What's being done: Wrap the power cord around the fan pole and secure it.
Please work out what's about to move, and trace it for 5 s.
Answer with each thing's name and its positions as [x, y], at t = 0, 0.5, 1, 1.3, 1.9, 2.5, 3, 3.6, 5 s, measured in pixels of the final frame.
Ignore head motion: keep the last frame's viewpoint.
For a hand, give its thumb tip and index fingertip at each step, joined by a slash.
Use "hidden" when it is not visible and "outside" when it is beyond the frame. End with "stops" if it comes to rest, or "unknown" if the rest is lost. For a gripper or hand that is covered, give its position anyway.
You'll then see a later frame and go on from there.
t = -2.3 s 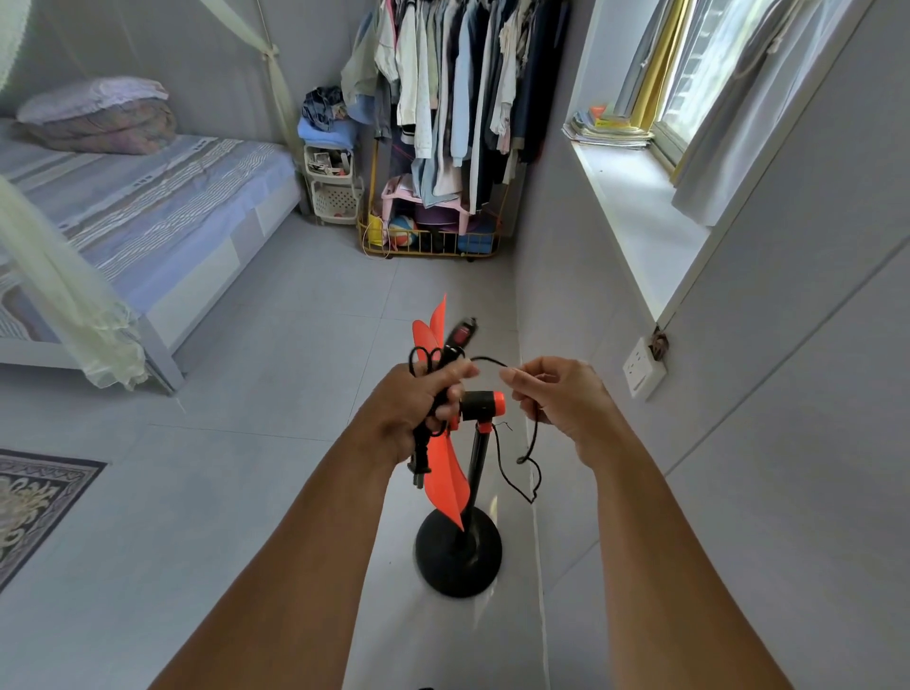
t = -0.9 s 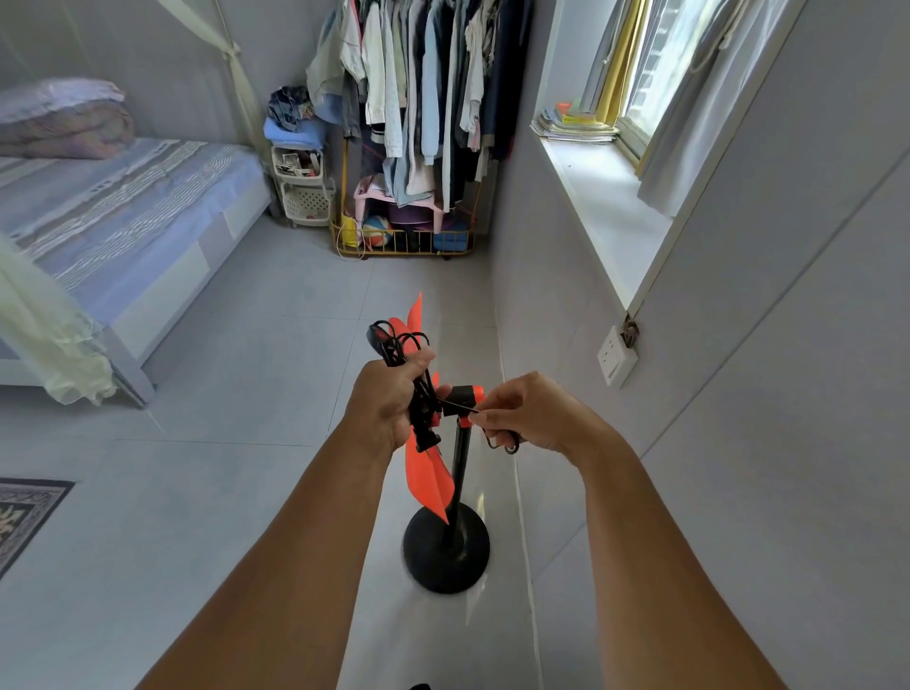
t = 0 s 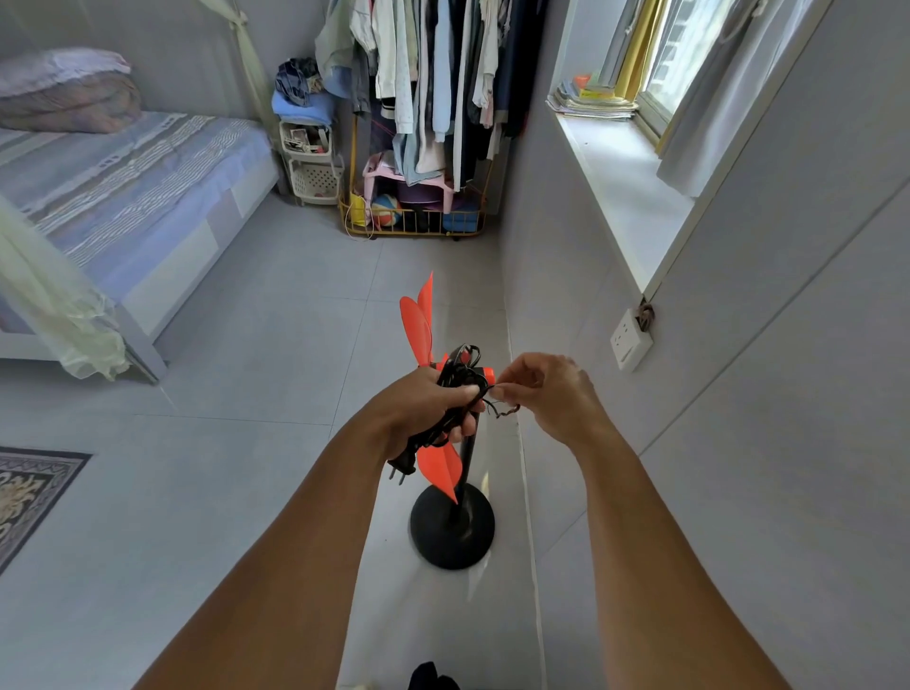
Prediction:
black power cord with plug and switch: [452, 391] [441, 365] [450, 341] [480, 341] [501, 351] [473, 359] [486, 390] [485, 386] [522, 381]
left hand: [475, 387]/[480, 410] [469, 353]/[478, 376] [467, 331]/[476, 339] [492, 333]/[497, 334] [516, 345]/[517, 342] [482, 346]/[477, 350] [497, 391]/[501, 399] [510, 391]/[509, 400] [528, 395]/[526, 396]
right hand: [488, 387]/[497, 385] [484, 382]/[483, 384] [489, 384]/[487, 385] [514, 360]/[518, 356] [513, 357]/[523, 356] [502, 394]/[507, 408] [509, 412]/[522, 408] [508, 397]/[512, 393] [522, 379]/[523, 383]

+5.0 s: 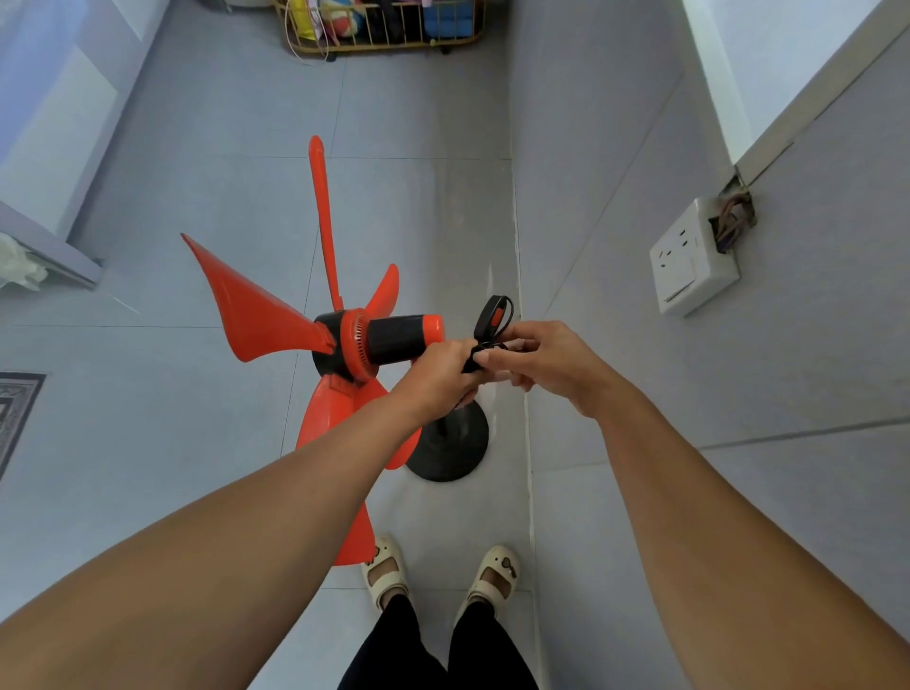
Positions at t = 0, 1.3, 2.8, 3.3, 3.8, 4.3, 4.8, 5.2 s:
black power cord with plug and switch: [483, 349] [482, 379] [423, 395] [421, 390] [421, 389] [418, 391] [408, 378] [413, 380]
thin black twist tie: [457, 347] [457, 347] [439, 367] [449, 369] stops
left hand: [496, 368]/[493, 368] [463, 360]/[493, 383] [433, 392]/[435, 396] [438, 377]/[446, 387] [436, 377]/[439, 387] [439, 373]/[436, 386] [432, 375]/[428, 382] [431, 370]/[428, 375]
right hand: [479, 353]/[484, 353] [474, 384]/[474, 372] [432, 384]/[446, 381] [444, 360]/[443, 373] [443, 386]/[437, 378] [462, 373]/[451, 379] [453, 364]/[451, 358] [469, 376]/[463, 380]

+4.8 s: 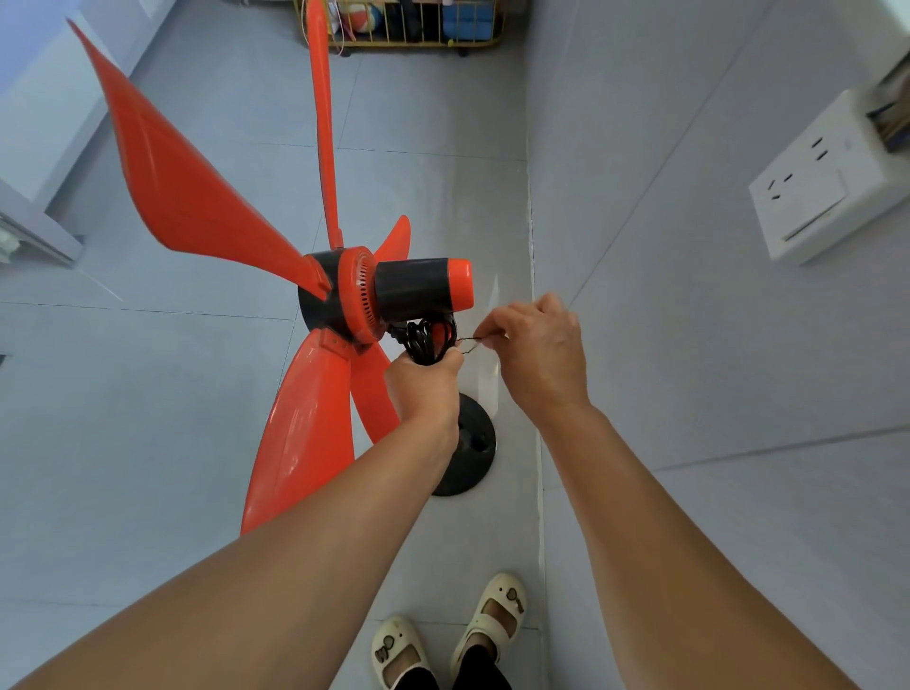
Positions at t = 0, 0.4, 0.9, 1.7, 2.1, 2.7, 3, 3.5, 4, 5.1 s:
black power cord with plug and switch: [424, 346] [430, 348] [455, 364] [458, 381] [463, 384] [460, 383] [458, 377] [463, 375] [466, 384] [457, 388]
thin black twist tie: [471, 340] [478, 337] [476, 360] hidden hidden hidden hidden hidden hidden [480, 365]
left hand: [454, 345]/[449, 352] [455, 337]/[450, 344] [477, 360]/[481, 365] [453, 336]/[470, 357] [457, 342]/[481, 360] [472, 347]/[455, 388] [468, 355]/[464, 379] [469, 352]/[463, 366] [471, 366]/[470, 360] [468, 360]/[470, 370]
right hand: [484, 327]/[480, 322] [508, 340]/[499, 346] [479, 352]/[477, 360] [447, 371]/[453, 368] [445, 373]/[464, 371] [453, 374]/[461, 369] [455, 380]/[454, 377] [464, 369]/[461, 372] [477, 363]/[465, 375] [492, 347]/[489, 347]

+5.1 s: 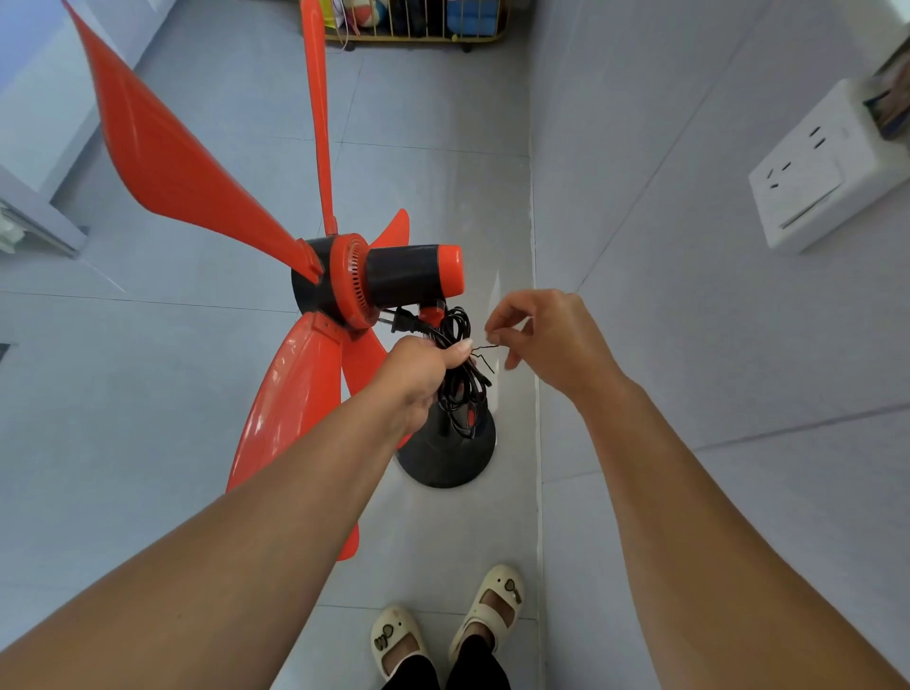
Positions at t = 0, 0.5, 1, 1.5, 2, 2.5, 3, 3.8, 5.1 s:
black power cord with plug and switch: [459, 373] [459, 371] [455, 374] [457, 373] [455, 377] [457, 375] [454, 375] [456, 374] [464, 335]
left hand: [470, 345]/[471, 355] [469, 342]/[474, 356] [463, 342]/[472, 354] [466, 342]/[474, 352] [465, 355]/[469, 357] [465, 346]/[466, 352] [464, 354]/[464, 353] [465, 362]/[458, 357] [441, 345]/[425, 326]
right hand: [494, 333]/[491, 331] [487, 342]/[477, 335] [471, 350]/[469, 337] [470, 341]/[480, 344] [477, 359]/[480, 368] [470, 363]/[475, 346] [471, 349]/[475, 363] [471, 352]/[477, 363] [480, 371]/[496, 340]

